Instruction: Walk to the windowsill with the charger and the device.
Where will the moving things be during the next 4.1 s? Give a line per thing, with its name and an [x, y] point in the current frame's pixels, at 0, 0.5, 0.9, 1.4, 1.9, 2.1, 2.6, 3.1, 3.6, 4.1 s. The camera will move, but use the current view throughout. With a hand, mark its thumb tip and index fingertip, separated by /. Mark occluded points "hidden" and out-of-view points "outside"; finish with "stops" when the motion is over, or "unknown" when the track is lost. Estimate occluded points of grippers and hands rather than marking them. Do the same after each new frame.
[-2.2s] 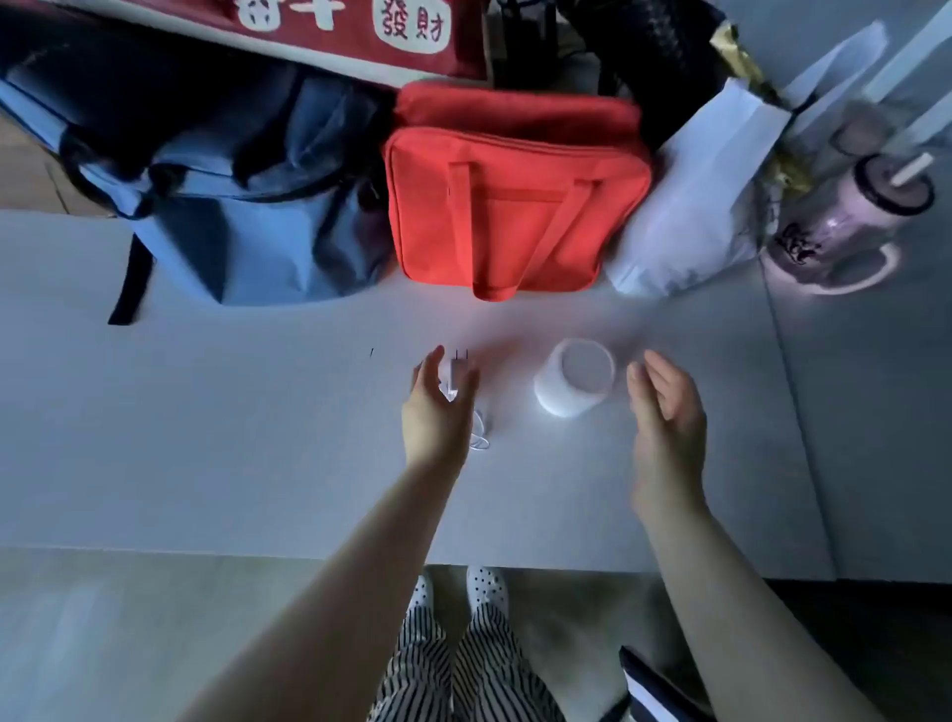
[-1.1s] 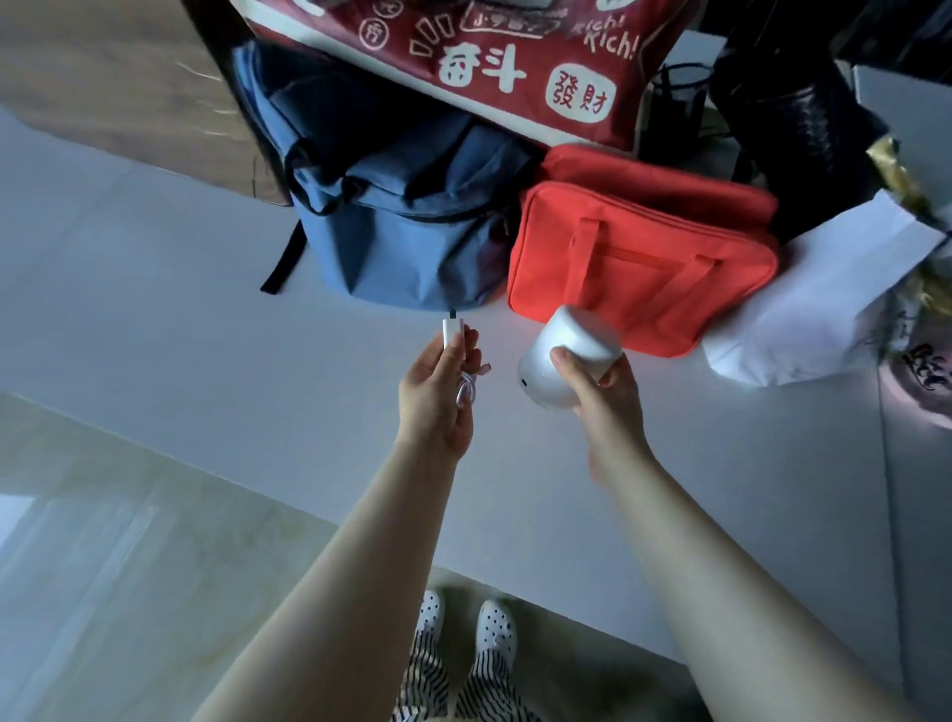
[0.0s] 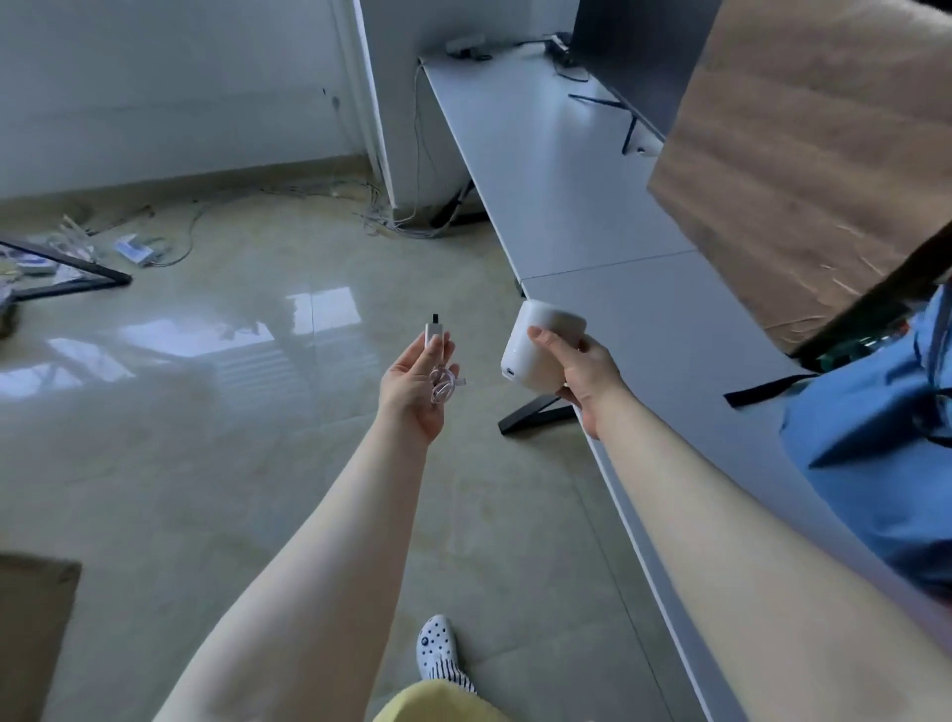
white charger with cable: [436, 338] [303, 302] [244, 250] [219, 173] [178, 130] [159, 112] [141, 84] [141, 45] [142, 33] [128, 11]
white cylindrical device: [541, 347] [385, 287] [320, 239] [279, 155] [239, 120] [217, 99] [185, 65] [182, 32] [180, 20] [163, 1]
left hand: [441, 339]/[439, 330] [305, 303]/[310, 297] [243, 247]/[249, 247] [219, 169]/[221, 168] [181, 128]/[182, 126] [155, 105]/[164, 113] [139, 79]/[147, 86] [139, 38]/[145, 47] [140, 26]/[145, 33] [126, 5]/[133, 14]
right hand: [533, 328]/[543, 332] [378, 273]/[399, 278] [312, 226]/[332, 235] [271, 147]/[292, 159] [232, 112]/[252, 127] [211, 90]/[233, 110] [184, 61]/[202, 76] [178, 28]/[194, 41] [175, 16]/[190, 29] outside/[174, 11]

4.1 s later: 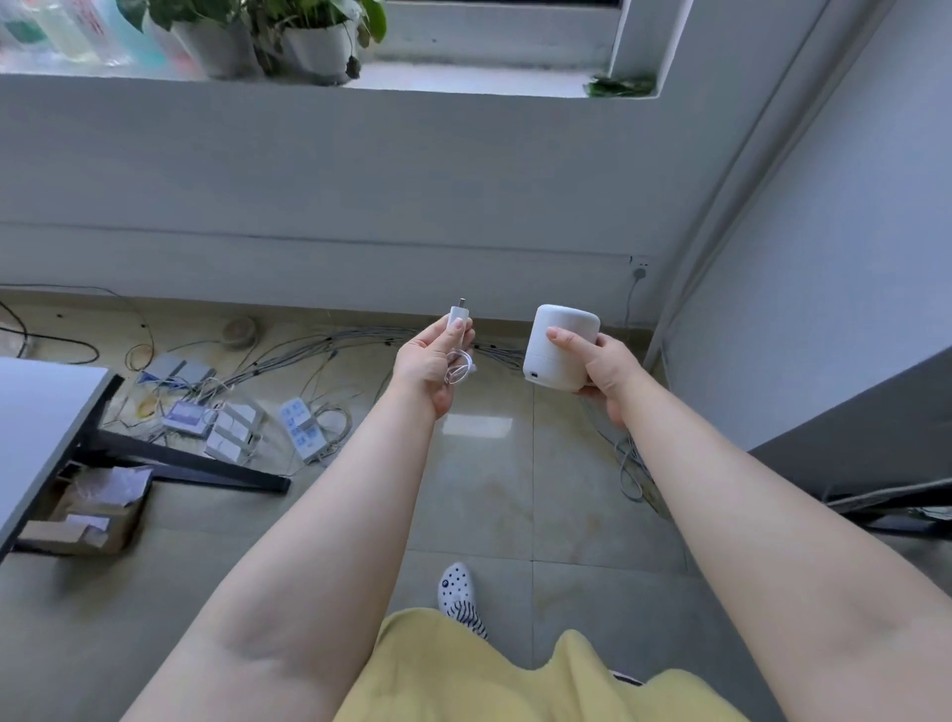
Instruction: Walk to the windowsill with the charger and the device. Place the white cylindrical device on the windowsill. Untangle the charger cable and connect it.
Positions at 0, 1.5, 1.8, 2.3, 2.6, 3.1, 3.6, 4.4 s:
white charger with cable: [458, 319] [457, 81] [447, 66] [434, 33] [436, 36] [440, 33] [437, 31] [427, 24]
white cylindrical device: [561, 347] [519, 84] [507, 59] [485, 25] [490, 34] [496, 35] [489, 16] [489, 16]
left hand: [464, 324]/[464, 318] [462, 79]/[459, 84] [451, 62]/[445, 70] [436, 31]/[434, 39] [439, 32]/[437, 41] [444, 30]/[442, 37] [439, 27]/[440, 34] [431, 26]/[427, 14]
right hand: [550, 330]/[560, 335] [510, 73]/[518, 91] [500, 51]/[508, 68] [477, 41]/[497, 31] [484, 58]/[502, 36] [490, 61]/[507, 36] [515, 4]/outside [430, 56]/[437, 50]

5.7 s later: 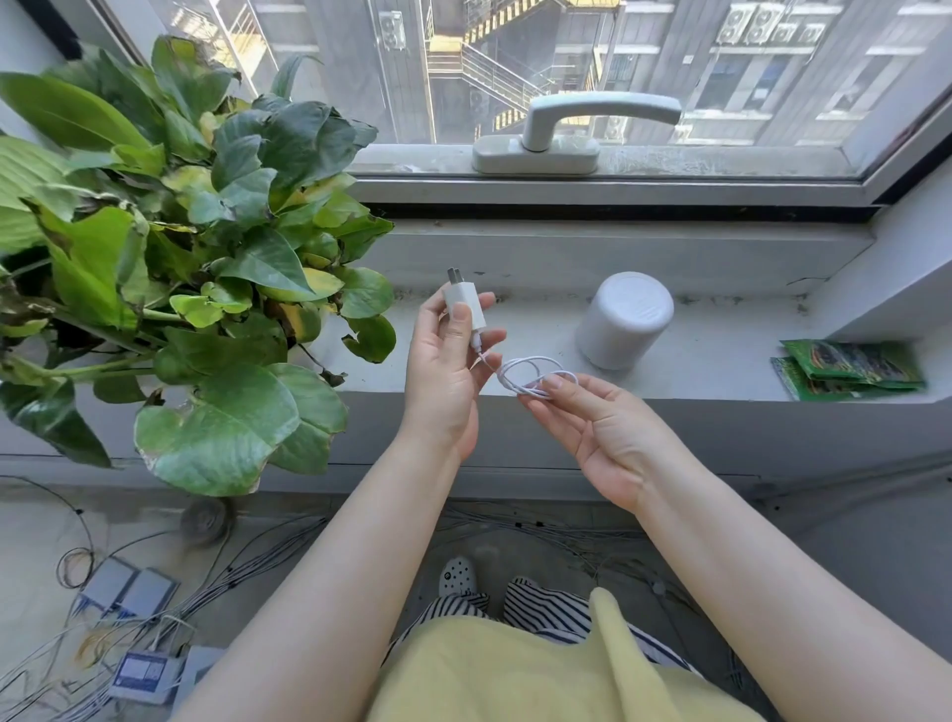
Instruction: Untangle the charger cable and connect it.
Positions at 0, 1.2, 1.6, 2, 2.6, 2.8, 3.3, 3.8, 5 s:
white charger with cable: [464, 305] [492, 326] [471, 329] [455, 333] [448, 324] [452, 318] [403, 310] [480, 269] [488, 313]
left hand: [461, 302]/[469, 289] [547, 360]/[504, 280] [522, 352]/[480, 288] [512, 348]/[464, 307] [488, 331]/[457, 289] [480, 319]/[467, 288] [425, 302]/[408, 273] [487, 263]/[502, 251] [510, 310]/[467, 318]
right hand: [544, 381]/[543, 378] [537, 367]/[578, 371] [521, 379]/[515, 359] [517, 369]/[535, 359] [584, 345]/[576, 356] [603, 343]/[598, 357] [873, 271]/[867, 287] [539, 299]/[521, 296] [522, 323]/[524, 332]

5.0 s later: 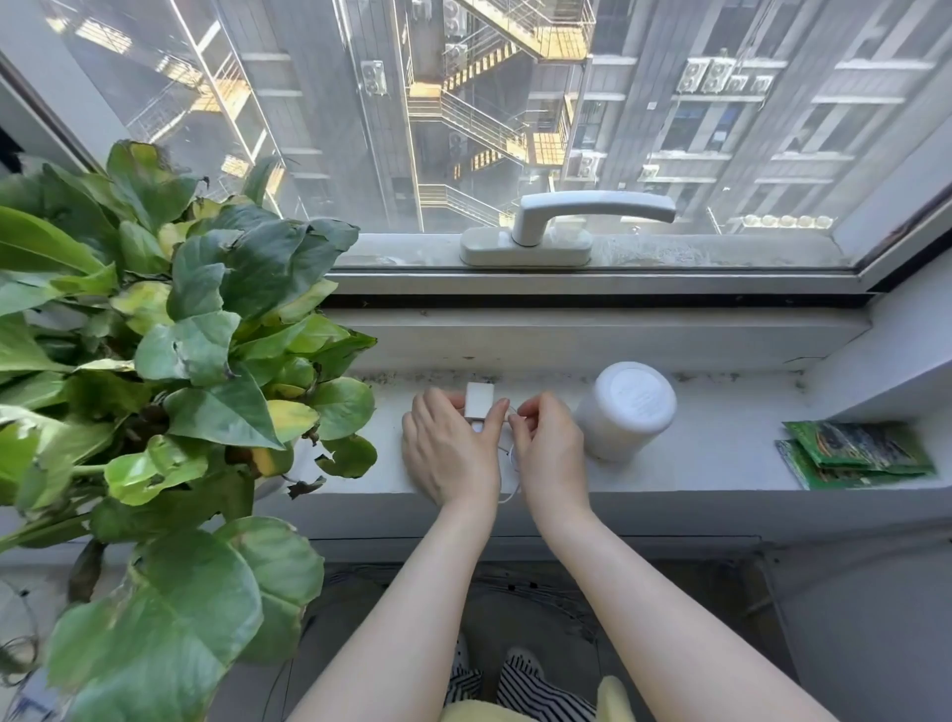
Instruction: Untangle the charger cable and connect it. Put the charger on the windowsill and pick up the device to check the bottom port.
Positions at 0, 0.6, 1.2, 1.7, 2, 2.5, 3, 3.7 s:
white cylindrical device: [625, 409] [625, 409] [633, 410] [622, 438] [611, 426] [632, 426] [612, 404] [603, 413]
left hand: [503, 399]/[457, 407] [499, 388]/[462, 388] [637, 457]/[608, 376] [629, 417]/[595, 404] [594, 382]/[588, 421] [601, 380]/[571, 376] [595, 379]/[589, 396] [598, 390]/[577, 406]
right hand: [515, 412]/[518, 420] [574, 454]/[564, 426] [628, 456]/[646, 376] [648, 428]/[620, 405] [666, 456]/[611, 385] [671, 452]/[615, 397] [651, 397]/[615, 379] [636, 403]/[606, 400]

